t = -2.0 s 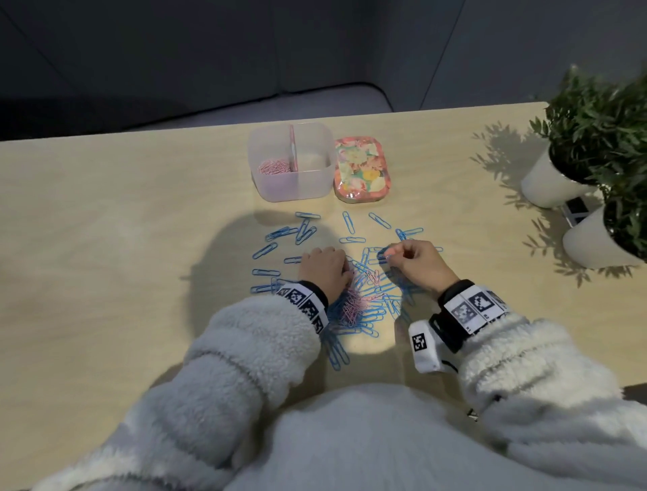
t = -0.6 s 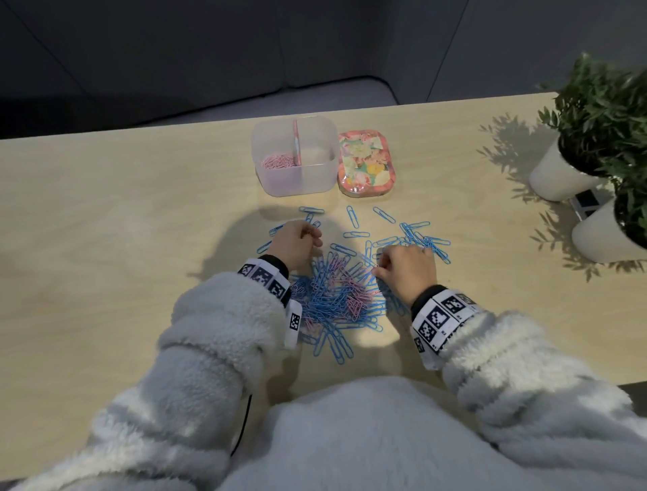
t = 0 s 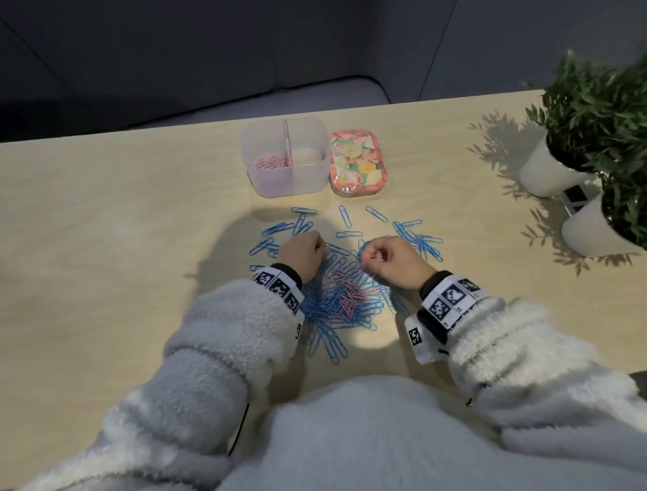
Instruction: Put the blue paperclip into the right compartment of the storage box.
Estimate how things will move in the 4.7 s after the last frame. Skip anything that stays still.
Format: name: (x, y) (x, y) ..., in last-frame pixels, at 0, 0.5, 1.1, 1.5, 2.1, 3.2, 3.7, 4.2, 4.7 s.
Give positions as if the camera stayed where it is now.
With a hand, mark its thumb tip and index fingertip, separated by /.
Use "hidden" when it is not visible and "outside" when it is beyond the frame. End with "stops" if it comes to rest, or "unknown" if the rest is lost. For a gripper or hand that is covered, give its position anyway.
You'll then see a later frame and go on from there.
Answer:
bunch of pink paperclips: (378, 256) (382, 260) (383, 257) (376, 271) (427, 233) (366, 251) (361, 249) (355, 247) (285, 149)
left hand: (324, 244)/(321, 246) (326, 244)/(326, 256) (330, 252)/(328, 254) (319, 230)/(310, 243) (321, 232)/(317, 248) (331, 264)/(318, 270) (324, 270)/(312, 272) (309, 269)/(305, 276) (285, 246)/(282, 258)
right hand: (364, 262)/(362, 262) (372, 271)/(374, 274) (377, 266)/(369, 264) (365, 276)/(363, 275) (429, 222)/(423, 221) (367, 242)/(364, 249) (340, 279)/(351, 275) (344, 254)/(356, 262) (278, 139)/(277, 140)

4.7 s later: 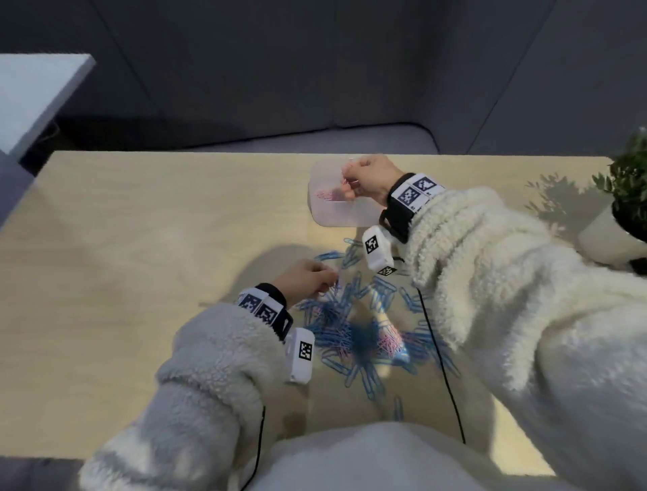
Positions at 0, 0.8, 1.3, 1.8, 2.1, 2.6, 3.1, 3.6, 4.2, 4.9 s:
bunch of pink paperclips: hidden hidden hidden hidden hidden hidden hidden (387, 340) (432, 314) (396, 320)
left hand: (338, 273)/(334, 284) (347, 245)/(345, 255) (333, 183)/(329, 185) (343, 238)/(346, 237) (342, 287)/(337, 280) (357, 281)/(359, 278) (361, 283)/(362, 280) (362, 285)/(359, 283) (371, 314)/(369, 310) (371, 310)/(367, 311)
right hand: (346, 176)/(346, 177) (378, 242)/(375, 248) (388, 267)/(380, 269) (385, 274)/(381, 275) (372, 267)/(367, 276) (378, 280)/(379, 276) (392, 282)/(396, 290) (385, 343)/(392, 334) (437, 299)/(432, 297) (399, 325)/(399, 327)

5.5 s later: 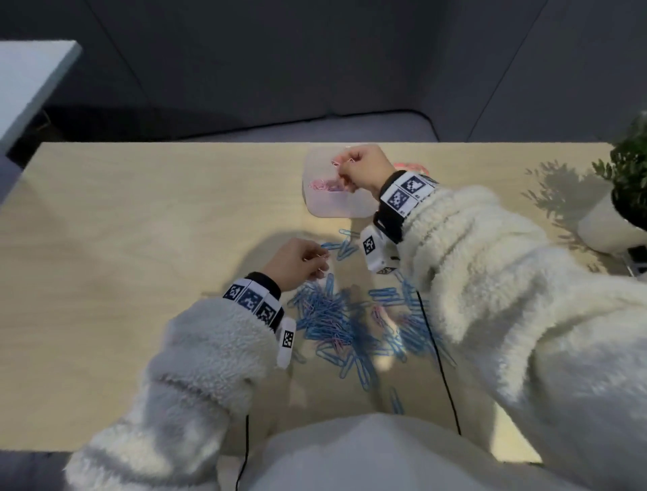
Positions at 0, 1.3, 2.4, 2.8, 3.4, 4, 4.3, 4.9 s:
bunch of pink paperclips: hidden hidden hidden (361, 280) hidden hidden hidden (345, 293)
left hand: (324, 257)/(325, 257) (309, 309)/(307, 307) (302, 297)/(301, 295) (288, 277)/(296, 278) (303, 287)/(303, 285) (309, 306)/(308, 305) (296, 295)/(295, 302) (296, 314)/(294, 312)
right hand: (345, 170)/(334, 167) (327, 295)/(329, 294) (333, 300)/(342, 311) (350, 289)/(351, 287) (355, 278)/(375, 282) (355, 294)/(360, 292) (360, 281)/(363, 286) (338, 299)/(342, 301)

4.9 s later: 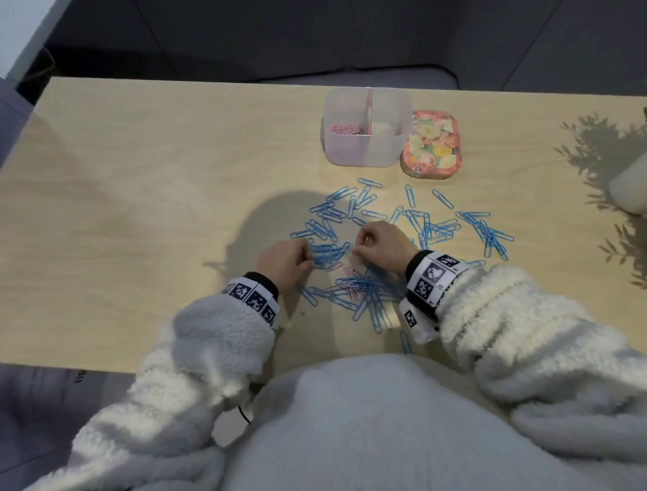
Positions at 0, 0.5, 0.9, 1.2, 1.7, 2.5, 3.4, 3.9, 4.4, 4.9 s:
bunch of pink paperclips: (362, 241) (356, 288) (362, 270) (366, 258) hidden hidden (396, 277) (409, 264) (398, 271) (417, 159)
left hand: (311, 259)/(310, 258) (339, 285)/(332, 279) (341, 285)/(334, 277) (334, 280)/(332, 279) (316, 246)/(311, 260) (302, 239)/(309, 240) (362, 282)/(339, 286) (344, 287)/(340, 291) (338, 180)/(335, 184) (358, 115)/(353, 109)
right hand: (355, 246)/(359, 249) (359, 269)/(351, 272) (387, 239)/(378, 241) (356, 262)/(363, 268) (362, 242)/(364, 249) (328, 267)/(334, 262) (383, 283)/(388, 281) (401, 270)/(399, 269) (390, 271)/(389, 271) (406, 165)/(408, 167)

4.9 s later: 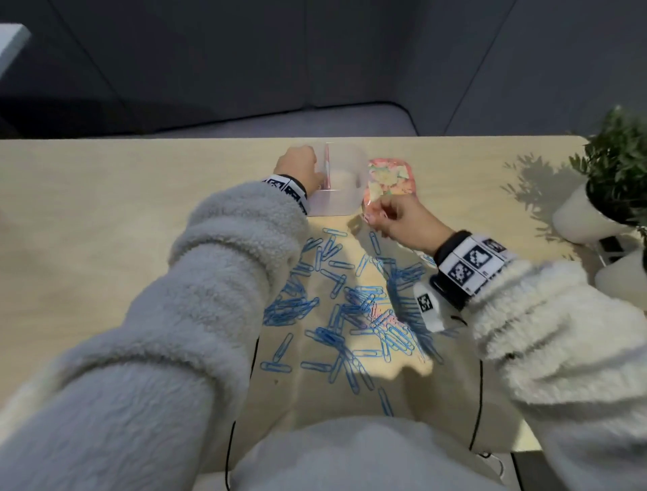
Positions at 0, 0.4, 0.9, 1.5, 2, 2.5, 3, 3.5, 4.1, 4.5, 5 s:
bunch of pink paperclips: (376, 214) (308, 169) hidden hidden hidden hidden hidden hidden hidden hidden hidden
bunch of pink paperclips: hidden hidden hidden hidden (413, 306) (404, 307) (396, 308) (401, 298) hidden hidden hidden
left hand: (317, 171)/(311, 165) (293, 219)/(308, 217) (344, 331)/(345, 323) (348, 320)/(347, 316) (362, 320)/(363, 315) (336, 307)/(347, 305) (344, 324)/(344, 319) (339, 288)/(344, 288) (340, 299)/(338, 299) (347, 301)/(348, 298) (344, 285)/(341, 287)
right hand: (367, 219)/(369, 222) (307, 162)/(302, 165) (377, 238)/(369, 241) (372, 314)/(378, 316) (424, 299)/(414, 299) (391, 316)/(400, 324) (381, 314)/(392, 308) (394, 292)/(398, 297) (361, 294)/(381, 303) (382, 278)/(387, 282) (373, 313)/(370, 318)

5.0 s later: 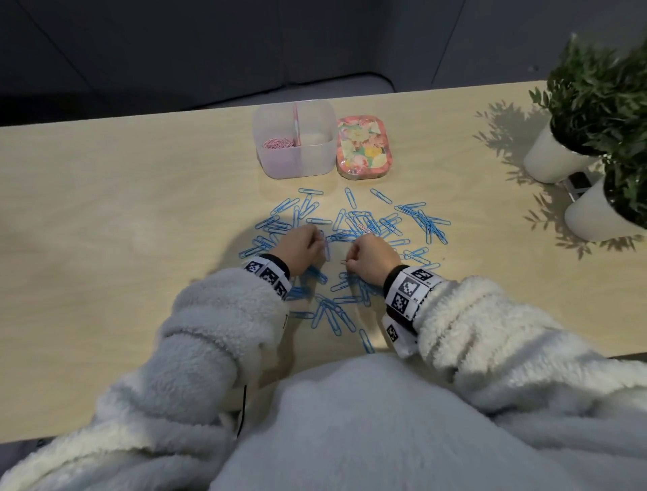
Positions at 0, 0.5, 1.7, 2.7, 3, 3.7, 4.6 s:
bunch of pink paperclips: hidden (389, 243) hidden (417, 259) (397, 225) (344, 138) hidden
left hand: (322, 239)/(319, 242) (364, 222)/(361, 226) (368, 253)/(355, 267) (346, 258)/(343, 266) (292, 182)/(282, 202) (280, 103)/(286, 120) (279, 212)/(275, 204)
right hand: (351, 263)/(349, 268) (390, 239)/(388, 239) (383, 253)/(391, 255) (391, 267)/(408, 263) (428, 223)/(430, 217) (343, 133)/(334, 125) (398, 197)/(398, 193)

